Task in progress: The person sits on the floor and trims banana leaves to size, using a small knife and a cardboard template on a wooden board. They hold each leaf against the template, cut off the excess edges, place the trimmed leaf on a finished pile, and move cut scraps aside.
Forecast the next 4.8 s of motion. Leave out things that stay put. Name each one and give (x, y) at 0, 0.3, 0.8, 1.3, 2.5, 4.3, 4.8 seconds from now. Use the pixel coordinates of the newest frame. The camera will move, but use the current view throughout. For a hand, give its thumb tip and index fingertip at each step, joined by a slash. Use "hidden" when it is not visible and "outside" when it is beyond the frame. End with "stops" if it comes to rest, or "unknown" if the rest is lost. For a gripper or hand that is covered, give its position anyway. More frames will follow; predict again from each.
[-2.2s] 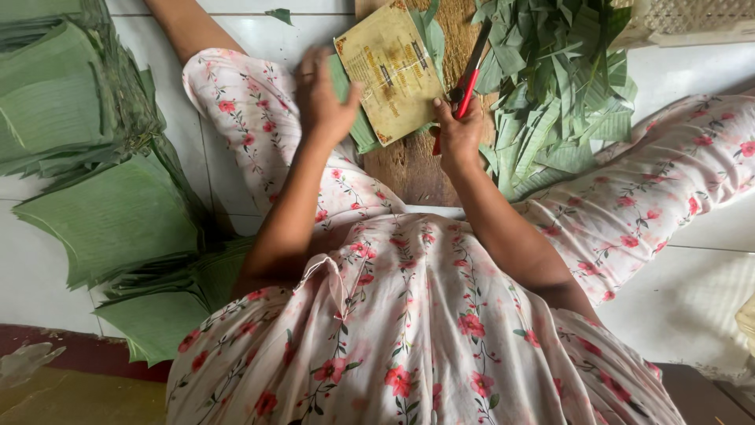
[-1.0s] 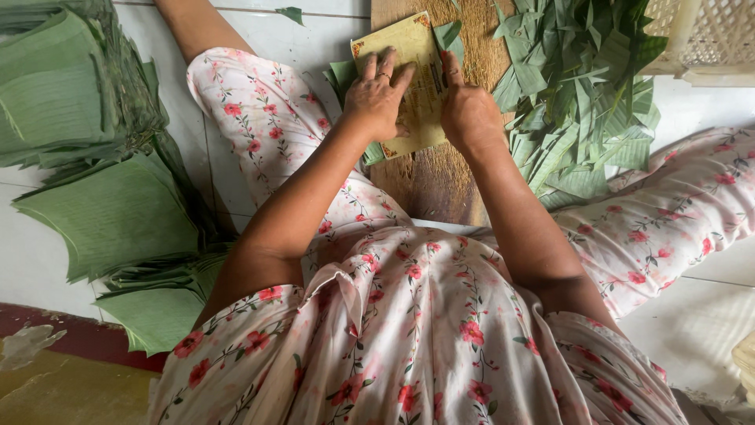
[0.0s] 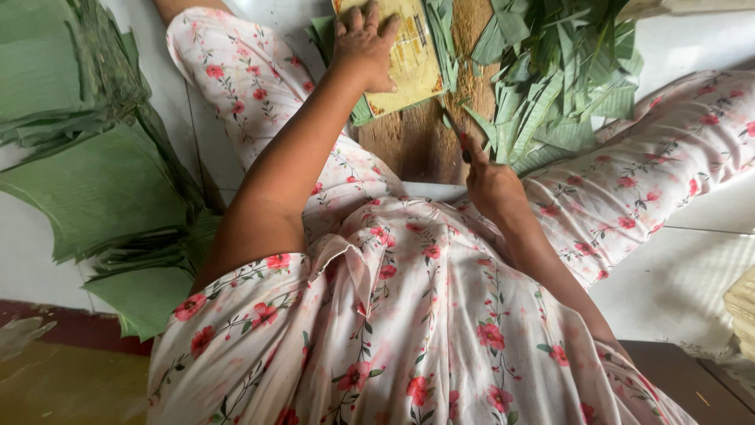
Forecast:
yellow cardboard template: (395, 50) (390, 45) (386, 46) (404, 45) (371, 30) (399, 50) (397, 46)
red-handled knife: (460, 139) (466, 148) (448, 158) (448, 158) (448, 158) (448, 158) (482, 124)
small stack of banana leaves: (348, 71) (347, 64) (347, 70) (356, 73) (461, 48) outside outside
left hand: (392, 92)/(397, 12) (369, 51)/(303, 6) (350, 64)/(352, 57) (353, 74)/(336, 58) (382, 56)/(380, 27) (387, 42)/(362, 8) (375, 35)/outside
right hand: (472, 170)/(472, 131) (480, 170)/(473, 139) (394, 88)/(393, 54) (403, 86)/(406, 44) (510, 65)/(517, 41) (515, 124)/(522, 85) (474, 127)/(479, 117)

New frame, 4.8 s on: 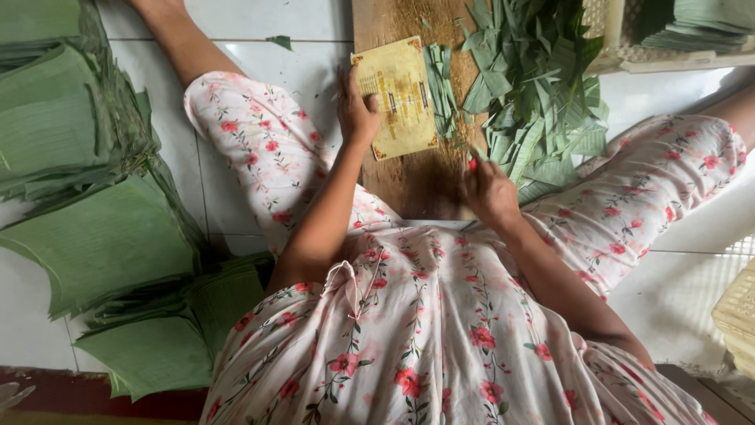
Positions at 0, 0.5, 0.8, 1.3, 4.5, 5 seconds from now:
yellow cardboard template: (396, 98) (353, 114) (348, 119) (372, 146) (350, 157) (350, 157)
red-handled knife: (473, 165) (448, 132) (536, 131) (479, 129) (456, 211) (456, 211)
bunch of thin leaf strips: (441, 89) (434, 80) (525, 69) (507, 74) hidden hidden
left hand: (378, 89)/(354, 52) (366, 108)/(312, 84) (342, 99)/(337, 86) (363, 124)/(360, 110) unknown
right hand: (469, 168)/(473, 159) (438, 129)/(440, 109) (520, 117)/(525, 108) (474, 138)/(477, 124) unknown

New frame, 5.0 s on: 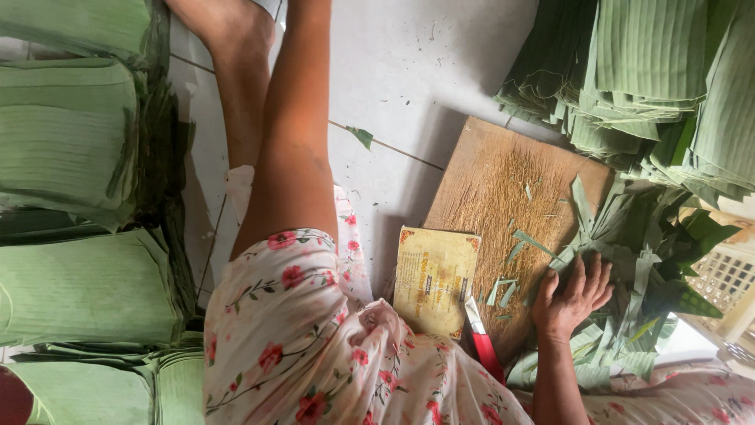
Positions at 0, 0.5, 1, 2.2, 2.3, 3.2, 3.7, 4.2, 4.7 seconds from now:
large stack of banana leaves: hidden hidden (554, 265) (492, 247) (477, 248) (567, 230) (560, 238) (549, 241) (549, 184)
right hand: (551, 271)/(578, 254) (554, 239)/(579, 218) (559, 209)/(487, 194) (569, 260)/(533, 231) (554, 253)/(525, 231) (589, 262)/(594, 234) (558, 257)/(584, 228) (603, 244)/(617, 215) (559, 207)/(547, 201)

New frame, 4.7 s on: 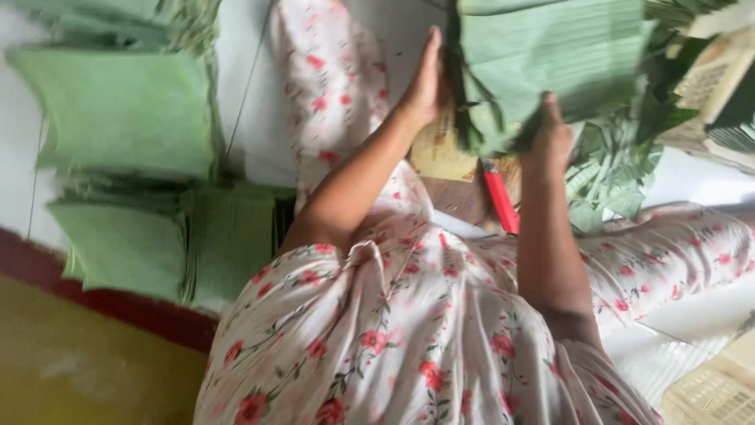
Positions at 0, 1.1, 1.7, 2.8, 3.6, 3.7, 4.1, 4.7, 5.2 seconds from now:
yellow cardboard template: (442, 151) (442, 151) (442, 151) (484, 90) (475, 95) (474, 96) (470, 90) (451, 86) (450, 95)
red-handled knife: (499, 196) (523, 225) (477, 200) (539, 129) (540, 141) (558, 159) (503, 256) (530, 98) hidden
large stack of banana leaves: (549, 65) (497, 95) (490, 94) (468, 104) (468, 104) (467, 103) (467, 98) (449, 91) (449, 98)
left hand: (435, 27)/(479, 30) (455, 63)/(454, 49) (450, 64)/(445, 51) (431, 92)/(429, 74) (432, 91)/(428, 72) (428, 88)/(418, 68) (457, 107)/(454, 44) (452, 132)/(470, 58) (449, 141)/(468, 70)
right hand: (556, 95)/(545, 97) (519, 218)/(522, 209) (452, 206)/(467, 198) (507, 132)/(520, 133) (513, 138)/(536, 141) (529, 148)/(548, 154) (496, 248)/(500, 236) (511, 132)/(542, 82) (476, 102)/(510, 59)

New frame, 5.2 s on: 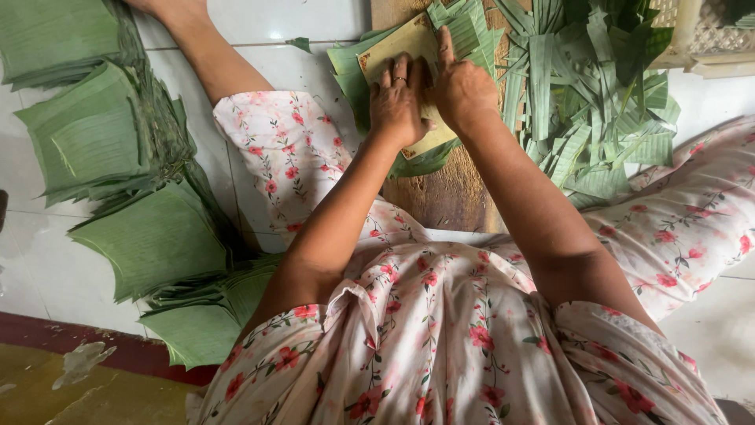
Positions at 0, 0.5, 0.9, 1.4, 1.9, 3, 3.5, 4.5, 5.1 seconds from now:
red-handled knife: hidden hidden hidden (503, 162) hidden (531, 96) (556, 64) hidden (514, 90)
bunch of wide leaf offcuts: hidden hidden (486, 81) (486, 81) (486, 81) (584, 81) (590, 57) (594, 66) (594, 66)
right hand: (437, 82)/(453, 25) (461, 92)/(456, 43) (484, 147)/(480, 97) (506, 196)/(508, 148) (457, 83)/(458, 32) (527, 141)/(540, 91) (535, 98)/(554, 43) (462, 98)/(457, 45) (516, 138)/(526, 90)

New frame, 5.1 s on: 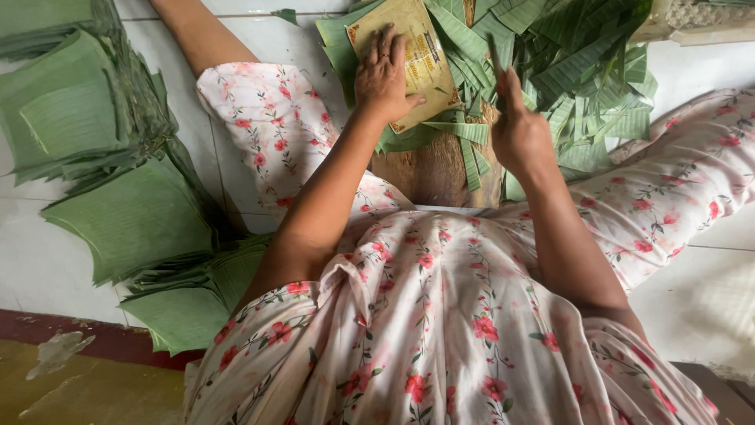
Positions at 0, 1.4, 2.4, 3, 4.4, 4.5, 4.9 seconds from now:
yellow cardboard template: (403, 59) (413, 61) (422, 24) (423, 27) (358, 31) (370, 40) (401, 61)
red-handled knife: (498, 68) (514, 112) (520, 104) (520, 106) (503, 109) (503, 107) (518, 110)
large stack of banana leaves: (392, 71) (398, 73) (376, 31) (373, 34) (376, 31) (396, 37) (447, 52)
left hand: (421, 98)/(400, 33) (423, 51)/(440, 30) (454, 41)/(475, 14) (461, 38)/(477, 20) (318, 71)/(300, 43) unknown
right hand: (500, 117)/(509, 68) (501, 116)/(506, 103) (512, 103)/(513, 92) (511, 105)/(514, 96) (491, 108)/(495, 99) (491, 108)/(494, 99) (505, 112)/(510, 98)

